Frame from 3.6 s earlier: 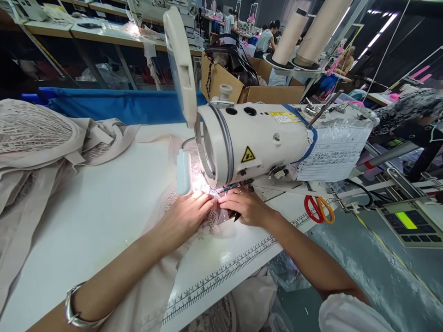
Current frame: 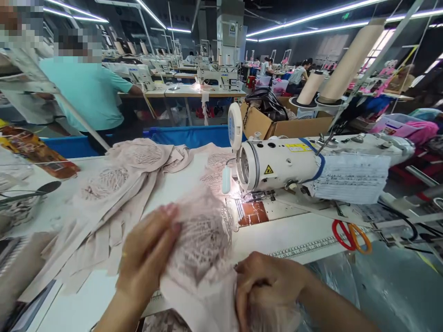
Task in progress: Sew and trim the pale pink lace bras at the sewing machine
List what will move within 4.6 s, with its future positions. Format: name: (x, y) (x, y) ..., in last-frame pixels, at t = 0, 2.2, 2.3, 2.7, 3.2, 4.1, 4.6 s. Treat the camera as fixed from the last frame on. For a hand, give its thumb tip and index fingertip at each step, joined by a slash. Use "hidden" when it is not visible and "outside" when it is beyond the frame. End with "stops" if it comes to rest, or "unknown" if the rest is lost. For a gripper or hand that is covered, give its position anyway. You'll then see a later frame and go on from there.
pale pink lace bra: (204, 267) (225, 260) (225, 261) (231, 267) (238, 257) (244, 255) (243, 254)
small thread snips with black blades: hidden hidden hidden (241, 261) (252, 251) (257, 246) (256, 247)
right hand: (238, 290)/(253, 331) (218, 278)/(231, 281) (219, 277)/(231, 282) (234, 268)/(247, 274) (248, 252)/(248, 263) (250, 246)/(252, 257) (249, 247)/(254, 258)

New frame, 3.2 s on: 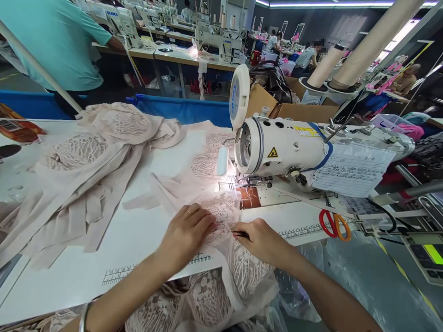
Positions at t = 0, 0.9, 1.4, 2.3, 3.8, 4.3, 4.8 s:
pale pink lace bra: (227, 240) (233, 237) (232, 237) (247, 224) (244, 229) (244, 228) (248, 228)
small thread snips with black blades: (242, 234) (247, 230) (246, 231) (250, 191) (240, 203) stops
right hand: (237, 236)/(237, 246) (240, 229)/(241, 240) (239, 230)/(243, 241) (243, 194)/(243, 189) (241, 198)/(237, 189) (244, 198)/(238, 191) (251, 199)/(238, 193)

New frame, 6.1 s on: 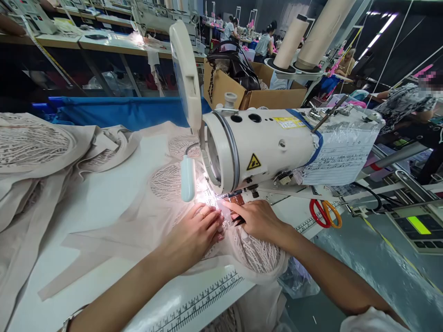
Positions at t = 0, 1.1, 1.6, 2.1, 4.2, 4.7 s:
pale pink lace bra: (171, 168) (171, 168) (171, 168) (171, 168) hidden (61, 168)
pale pink lace bra: (228, 235) (225, 226) (225, 223) (226, 227) (227, 210) (227, 210)
small thread snips with black blades: (239, 220) (236, 211) (241, 217) (248, 224) (217, 286) (152, 205)
left hand: (222, 229)/(224, 221) (216, 224)/(219, 211) (215, 222)/(220, 209) (217, 224)/(222, 213) unknown
right hand: (245, 219)/(223, 203) (235, 208)/(219, 205) unknown

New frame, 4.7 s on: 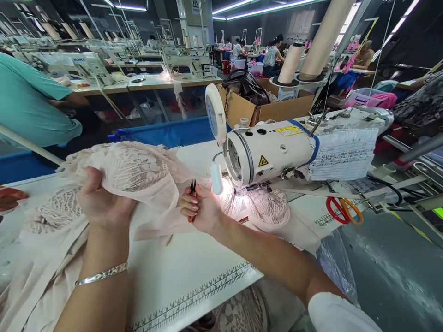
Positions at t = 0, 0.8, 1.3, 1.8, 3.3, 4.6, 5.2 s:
pale pink lace bra: (138, 175) (133, 176) (171, 222) (234, 297) outside outside (283, 326)
small thread snips with black blades: (192, 198) (193, 193) (238, 222) (267, 294) (306, 324) (340, 294) (327, 277)
left hand: (79, 160)/(119, 152) (69, 159)/(112, 148) unknown
right hand: (192, 183)/(192, 193) (192, 174)/(194, 186) (222, 222)/(214, 243) (270, 299)/(263, 304) outside (322, 307)/(318, 305) (302, 275)/(317, 282)

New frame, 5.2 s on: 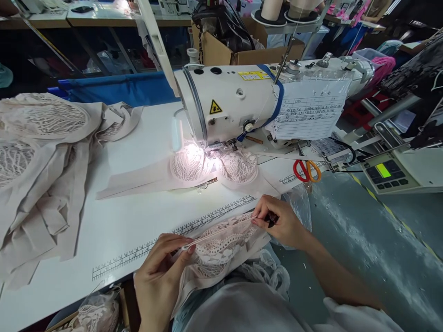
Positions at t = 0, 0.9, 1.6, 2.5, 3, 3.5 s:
pale pink lace bra: (220, 251) (228, 264) (234, 249) (237, 249) (240, 249) (240, 251)
small thread snips with black blades: (271, 219) (250, 246) (262, 222) (262, 221) (264, 214) (244, 224)
left hand: (191, 245)/(190, 248) (233, 264)/(233, 258) (225, 245)/(220, 259) (224, 241)/(219, 255) (238, 230)/(238, 234) (239, 232)/(241, 233)
right hand: (252, 218)/(263, 223) (237, 251)/(240, 254) (244, 229)/(251, 232) (243, 228)/(252, 220) (249, 217)/(248, 226) (237, 233)/(237, 226)

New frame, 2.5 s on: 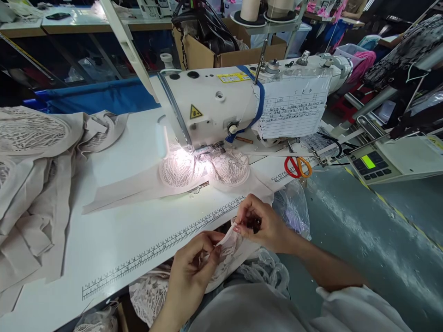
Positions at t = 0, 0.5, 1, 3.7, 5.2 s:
pale pink lace bra: (230, 253) (233, 252) (233, 255) (207, 261) (210, 243)
small thread snips with black blades: (253, 222) (254, 215) (235, 227) hidden (227, 167)
left hand: (217, 245)/(213, 261) (230, 233)/(232, 237) (232, 235)/(234, 236) (185, 279)/(190, 271) (190, 183)/(201, 180)
right hand: (234, 230)/(243, 222) (239, 219)/(240, 228) (228, 237)/(229, 229) unknown

